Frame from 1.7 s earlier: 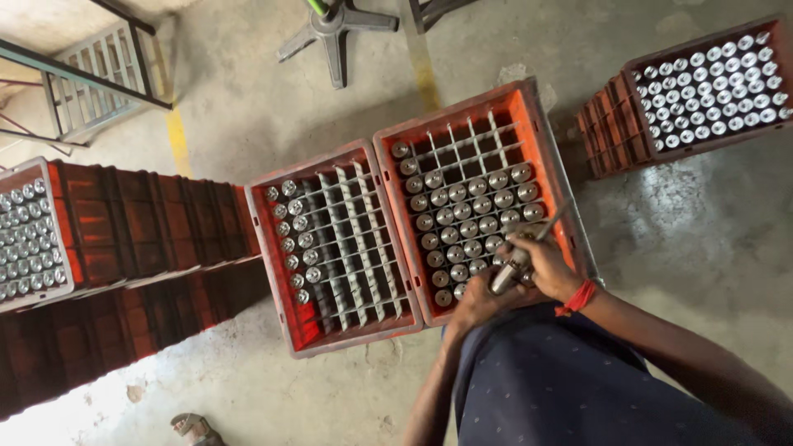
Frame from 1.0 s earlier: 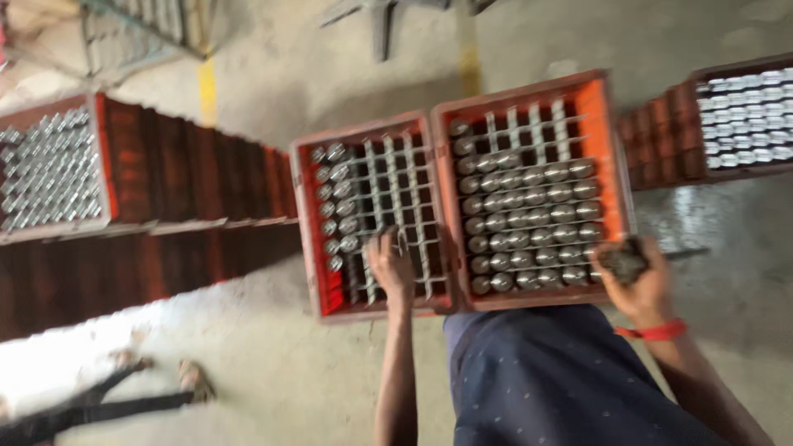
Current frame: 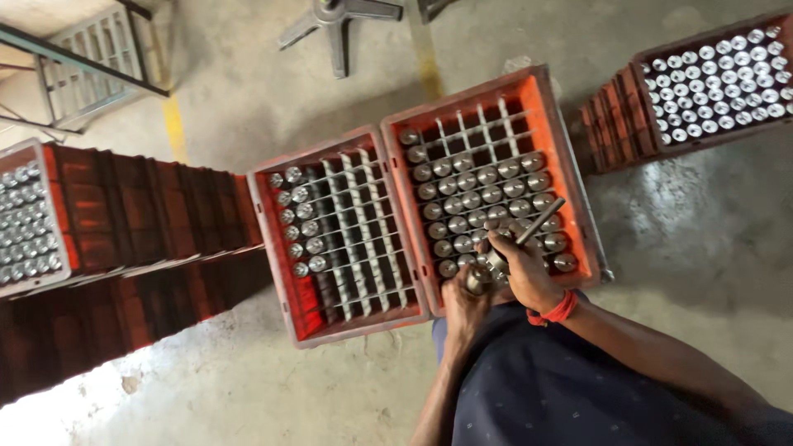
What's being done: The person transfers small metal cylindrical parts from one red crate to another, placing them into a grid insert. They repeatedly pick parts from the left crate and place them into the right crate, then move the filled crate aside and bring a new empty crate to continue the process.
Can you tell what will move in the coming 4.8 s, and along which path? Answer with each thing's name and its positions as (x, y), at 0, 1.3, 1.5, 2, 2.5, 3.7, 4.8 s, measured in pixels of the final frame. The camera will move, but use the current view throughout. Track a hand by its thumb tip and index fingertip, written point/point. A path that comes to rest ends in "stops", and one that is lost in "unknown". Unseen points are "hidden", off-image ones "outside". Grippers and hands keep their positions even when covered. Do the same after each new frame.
metal gauge tool with rod handle: (501, 256) (579, 251) (528, 258) (499, 265) (541, 256) (523, 258) (542, 262)
metal cylinder: (477, 280) (479, 154) stops
metal cylinder: (317, 264) (317, 264) (318, 261) (416, 269) (529, 278) (500, 147) (500, 147)
metal cylinder: (301, 269) (301, 269) (301, 269) (301, 269) (301, 269) (300, 267) (530, 283)
left hand: (492, 280)/(482, 273) (341, 262)/(325, 254) (332, 261)/(314, 253) (438, 262)/(430, 263) (541, 293)/(523, 270) (316, 267)/(295, 261) (539, 293)/(532, 275)
right hand: (496, 237)/(489, 239) (590, 227)/(579, 233) (536, 234)/(527, 245) (490, 251)/(483, 251) (527, 250)/(522, 244) (531, 236)/(520, 247) (533, 242)/(523, 241)

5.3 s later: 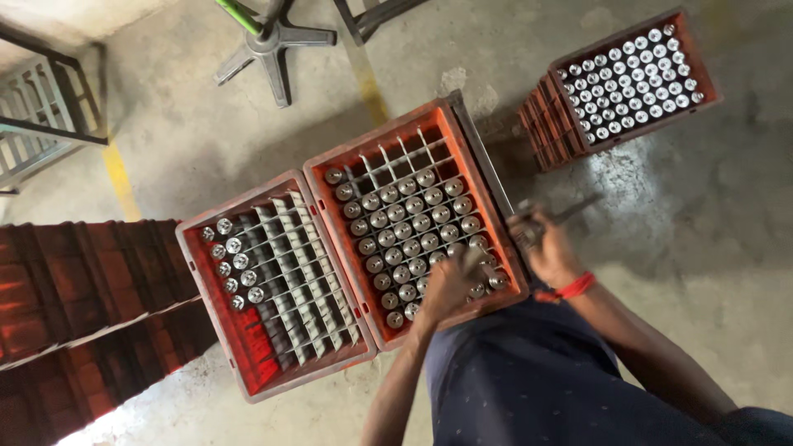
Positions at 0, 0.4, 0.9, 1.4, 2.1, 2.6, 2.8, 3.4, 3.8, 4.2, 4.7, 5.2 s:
metal gauge tool with rod handle: (529, 230) (535, 241) (511, 265) (475, 275) (474, 259) (513, 258) (535, 260) (480, 288) (441, 278) (465, 270) (500, 258) (482, 280)
metal cylinder: (467, 259) (443, 169) stops
metal cylinder: (255, 295) (255, 295) (261, 292) (272, 324) (451, 289) (362, 183) stops
metal cylinder: (237, 302) (237, 302) (237, 302) (237, 302) (237, 302) (237, 302) (237, 302) (262, 327) (426, 304) (453, 295) (344, 168) (351, 166)
left hand: (487, 267)/(472, 244) (444, 184)/(441, 161) (281, 288)/(256, 283) (305, 299)/(297, 297) (472, 298)/(458, 280) (356, 201)/(354, 182) (300, 274)/(288, 253) (271, 305)/(266, 303) (441, 303)/(431, 292) (470, 307)/(459, 291) (347, 187)/(339, 165) (271, 261)/(252, 258)
right hand: (535, 206)/(522, 209) (543, 215)/(532, 214) (520, 243)/(511, 250) (470, 259)/(463, 258) (469, 239)/(461, 237) (511, 238)/(507, 234) (543, 233)/(528, 242) (476, 270)/(469, 267) (434, 262)/(429, 263) (453, 254)/(446, 249) (508, 235)/(505, 231) (485, 256)/(479, 266)

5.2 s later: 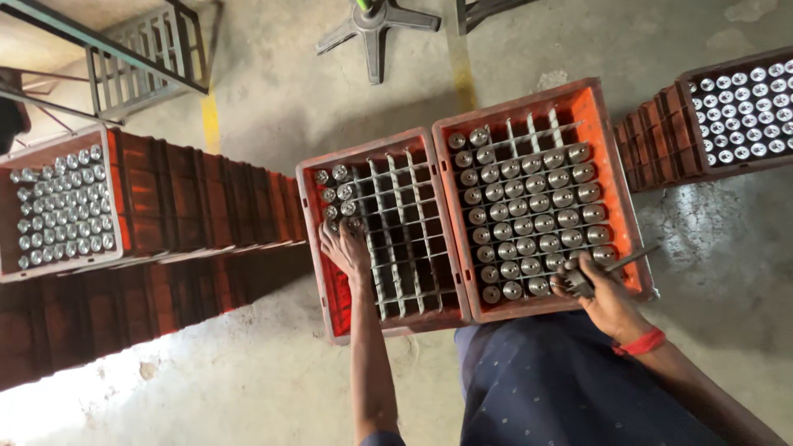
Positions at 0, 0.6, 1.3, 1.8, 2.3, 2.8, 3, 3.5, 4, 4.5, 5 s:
metal gauge tool with rod handle: (577, 281) (539, 272) (611, 229) (623, 262) (574, 280) (535, 266) (552, 282) (618, 238) (620, 270) (581, 291) (532, 268)
metal cylinder: (352, 224) (483, 271) (522, 230) (504, 149) stops
metal cylinder: (332, 228) (332, 228) (332, 228) (332, 228) (331, 236) (512, 285) (538, 296) (498, 164) (500, 130) stops
metal cylinder: (348, 208) (348, 208) (348, 208) (348, 208) (348, 208) (348, 208) (348, 208) (348, 208) (348, 208) (340, 228) (518, 292)
left hand: (361, 221)/(345, 214) (496, 271)/(493, 268) (523, 235)/(510, 215) (442, 198)/(439, 187) (343, 235)/(323, 231) (522, 291)/(514, 282) (556, 308)/(539, 295) (498, 173)/(484, 146) (405, 202)/(396, 194) (350, 230)/(332, 223) (526, 299)/(517, 282)
right hand: (586, 257)/(576, 267) (533, 254)/(524, 256) (616, 207)/(609, 199) (639, 234)/(625, 240) (582, 257)/(571, 265) (532, 249)/(528, 245) (539, 262)/(535, 260) (610, 226)/(610, 214) (633, 246)/(612, 252) (583, 266)/(574, 267) (528, 251)/(523, 248)

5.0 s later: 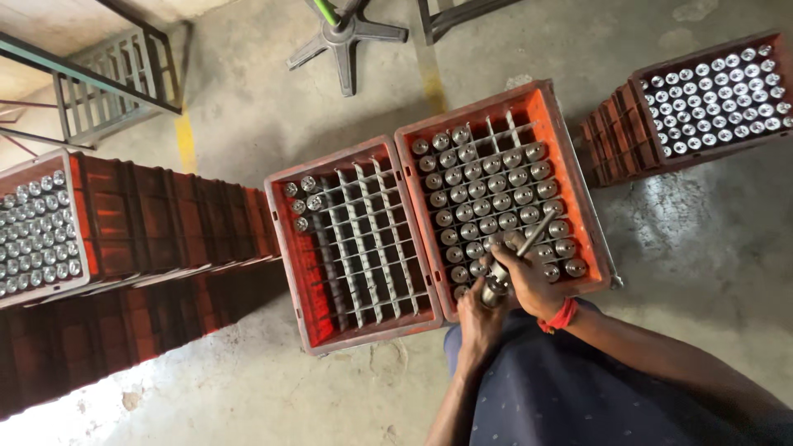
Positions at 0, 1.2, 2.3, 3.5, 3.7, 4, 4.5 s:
metal gauge tool with rod handle: (503, 266) (600, 253) (509, 276) (630, 262) (635, 269) (625, 270) (621, 290)
metal cylinder: (492, 291) (494, 138) (494, 138) (493, 134) (494, 140) (493, 138) (501, 125)
metal cylinder: (301, 223) (301, 223) (501, 297) (528, 131) stops
left hand: (501, 298)/(492, 282) (339, 215)/(328, 207) (520, 307)/(513, 292) (494, 146)/(475, 113) (497, 153)/(480, 120) (503, 172)/(486, 139) (512, 141)/(505, 102)
right hand: (498, 250)/(493, 248) (611, 226)/(596, 235) (492, 265)/(487, 261) (636, 242)/(632, 237) (640, 251)/(637, 244) (629, 249)/(626, 242) (626, 268)/(618, 264)

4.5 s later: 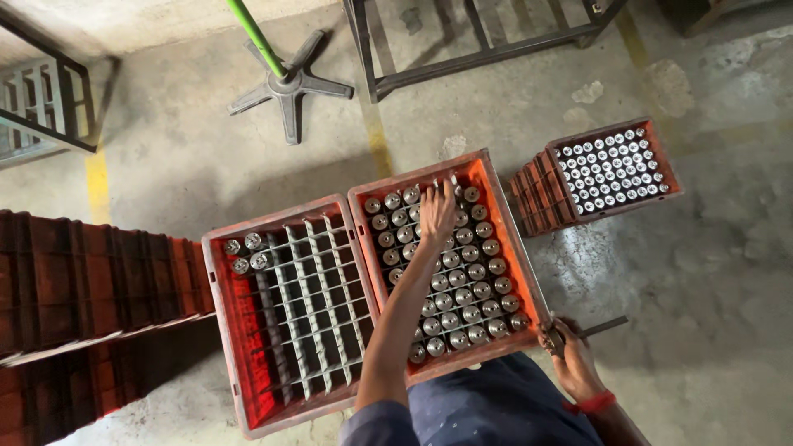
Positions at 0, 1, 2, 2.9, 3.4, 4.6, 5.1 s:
metal gauge tool with rod handle: (554, 338) (504, 328) (459, 333) (520, 305) (486, 327) (476, 328) (537, 293)
metal cylinder: (444, 188) (433, 208) stops
metal cylinder: (258, 260) (260, 261) (453, 349) (445, 201) stops
metal cylinder: (240, 265) (240, 265) (240, 265) (240, 265) (242, 265) (468, 348) (415, 196)
left hand: (453, 201)/(446, 167) (272, 249)/(257, 242) (467, 353)/(450, 341) (397, 241)/(391, 231) (255, 259)/(234, 256) (482, 362)/(470, 346) (413, 210)/(402, 184)
right hand: (556, 318)/(549, 314) (502, 310)/(499, 307) (444, 321)/(438, 318) (524, 280)/(516, 278) (491, 306)/(482, 313) (461, 318)/(452, 315) (541, 271)/(535, 266)

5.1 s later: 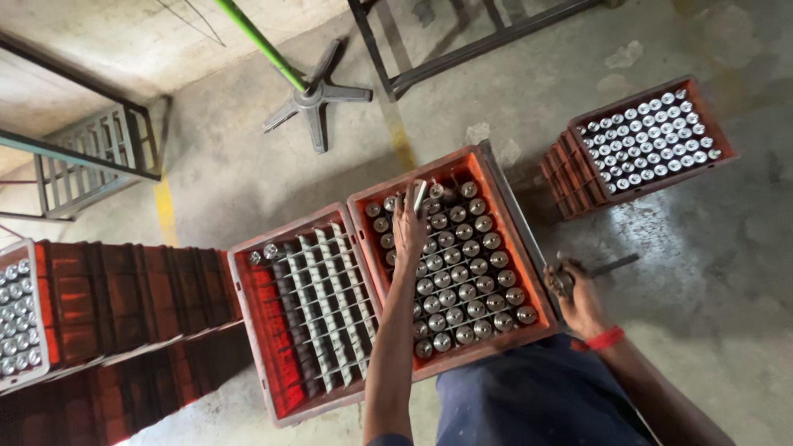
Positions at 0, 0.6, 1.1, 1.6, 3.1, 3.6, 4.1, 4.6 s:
metal gauge tool with rod handle: (561, 281) (554, 301) (542, 329) (486, 325) (567, 308) (530, 343) (475, 323) (488, 325)
metal cylinder: (270, 251) (270, 251) (278, 252) (357, 316) (444, 183) stops
metal cylinder: (255, 258) (255, 258) (255, 258) (255, 258) (255, 258) (255, 262) (436, 343) (480, 347)
left hand: (424, 207)/(411, 183) (402, 203)/(394, 198) (300, 241)/(275, 243) (388, 306)/(389, 312) (296, 267)/(278, 264) (272, 256)/(243, 244) (455, 344)/(447, 332) (497, 361)/(488, 343)
right hand: (565, 259)/(558, 253) (558, 284)/(550, 278) (541, 307)/(537, 301) (486, 316)/(479, 307) (573, 283)/(556, 287) (536, 323)/(526, 325) (468, 306)/(461, 303) (475, 315)/(469, 314)

